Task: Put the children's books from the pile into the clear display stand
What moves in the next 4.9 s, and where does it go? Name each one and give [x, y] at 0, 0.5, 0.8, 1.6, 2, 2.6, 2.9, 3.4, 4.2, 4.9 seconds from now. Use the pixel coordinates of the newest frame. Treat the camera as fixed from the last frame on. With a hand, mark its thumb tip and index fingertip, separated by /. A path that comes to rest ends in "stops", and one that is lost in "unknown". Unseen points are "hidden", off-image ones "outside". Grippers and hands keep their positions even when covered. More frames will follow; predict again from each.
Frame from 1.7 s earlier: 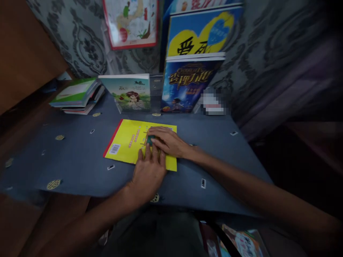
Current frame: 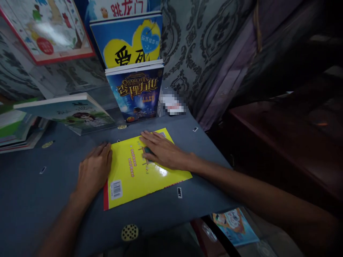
yellow math workbook with red stripe: [142, 164] [144, 165] [143, 162] [142, 165] [139, 170] [138, 164] [140, 163] [142, 161] [140, 164] [126, 169]
left hand: [111, 151]/[112, 145] [126, 157]/[131, 148] [166, 163]/[171, 152] [120, 161]/[130, 154] [104, 151]/[113, 144] [85, 144]/[90, 139] [98, 153]/[104, 145] [113, 163]/[117, 153] [136, 194]/[143, 181] [100, 187]/[100, 196]
right hand: [141, 156]/[137, 140] [159, 138]/[150, 133] [160, 135]/[151, 129] [148, 159]/[139, 154] [104, 229]/[93, 220] [105, 161]/[96, 157] [108, 156]/[101, 156] [153, 134]/[146, 129] [169, 180]/[159, 164] [163, 153]/[160, 136]

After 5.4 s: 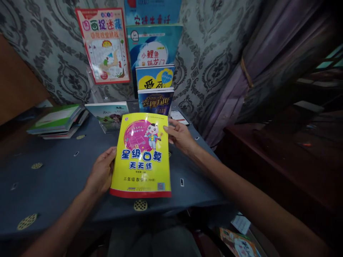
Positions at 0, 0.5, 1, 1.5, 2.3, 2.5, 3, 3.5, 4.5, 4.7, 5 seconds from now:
yellow math workbook with red stripe: [143, 153] [144, 160] [146, 163] [145, 165] [147, 165] [146, 166] [146, 166] [141, 164] [143, 162] stops
left hand: [122, 148]/[123, 151] [127, 159]/[125, 157] [130, 144]/[131, 142] [129, 145]/[130, 140] [130, 144]/[133, 141] [140, 142]/[143, 138] [156, 139]/[159, 135] [165, 150]/[159, 146] [163, 145]/[159, 145] [164, 145]/[159, 145] [163, 154]/[160, 149]
right hand: [162, 128]/[161, 121] [154, 139]/[156, 134] [155, 138]/[152, 133] [148, 142]/[143, 138] [162, 133]/[155, 131] [162, 132]/[155, 130] [164, 132]/[158, 129] [165, 131]/[159, 130] [167, 128]/[162, 127] [168, 127]/[163, 126] [164, 134]/[160, 134]

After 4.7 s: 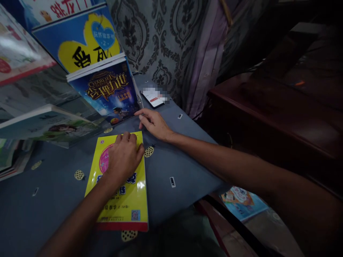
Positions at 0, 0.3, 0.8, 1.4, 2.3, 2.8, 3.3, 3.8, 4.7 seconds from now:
yellow math workbook with red stripe: [118, 176] [118, 174] [117, 171] [114, 166] [110, 173] [115, 167] [118, 165] [112, 170] [114, 171]
left hand: [141, 143]/[136, 144] [142, 156]/[138, 149] [136, 214]/[140, 186] [138, 195]/[141, 181] [139, 198]/[142, 182] [111, 168]/[110, 153] [103, 157]/[99, 146] [101, 157]/[99, 147] [92, 160]/[96, 155]
right hand: [138, 118]/[133, 118] [138, 127]/[134, 128] [135, 131]/[131, 128] [129, 152]/[123, 153] [151, 195]/[144, 195] [114, 163]/[109, 153] [114, 152]/[114, 139] [122, 193]/[120, 166] [120, 188]/[119, 158]

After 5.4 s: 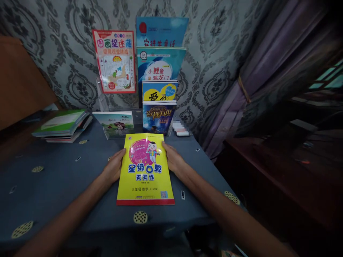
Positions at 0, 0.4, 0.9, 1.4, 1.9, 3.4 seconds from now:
left hand: [127, 150]/[132, 150] [129, 150]/[134, 150] [128, 150]/[132, 150] [127, 149]/[124, 143] [144, 162]/[144, 151] [123, 146]/[131, 143]
right hand: [158, 143]/[155, 144] [158, 141]/[153, 144] [158, 146]/[155, 147] [155, 150]/[154, 149] [157, 152]/[157, 148] [155, 147]/[152, 150]

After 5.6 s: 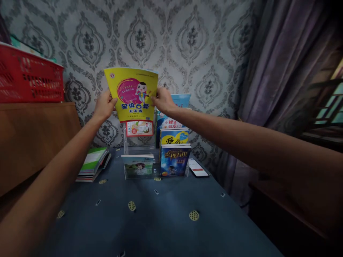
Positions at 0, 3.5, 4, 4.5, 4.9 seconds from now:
yellow math workbook with red stripe: [134, 99] [141, 113] stops
left hand: [118, 99]/[118, 94] [130, 107]/[130, 104] [131, 115]/[133, 108] stops

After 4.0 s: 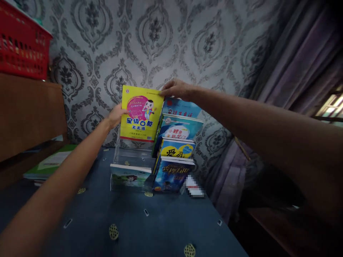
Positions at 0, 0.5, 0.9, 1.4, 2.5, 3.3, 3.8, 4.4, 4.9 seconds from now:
left hand: [130, 113]/[133, 105] [132, 110]/[132, 106] [131, 110]/[131, 106] [131, 110]/[132, 107] [128, 105]/[132, 110] [129, 104]/[130, 111] [128, 106]/[130, 112] [124, 112]/[122, 115] [125, 112]/[121, 116]

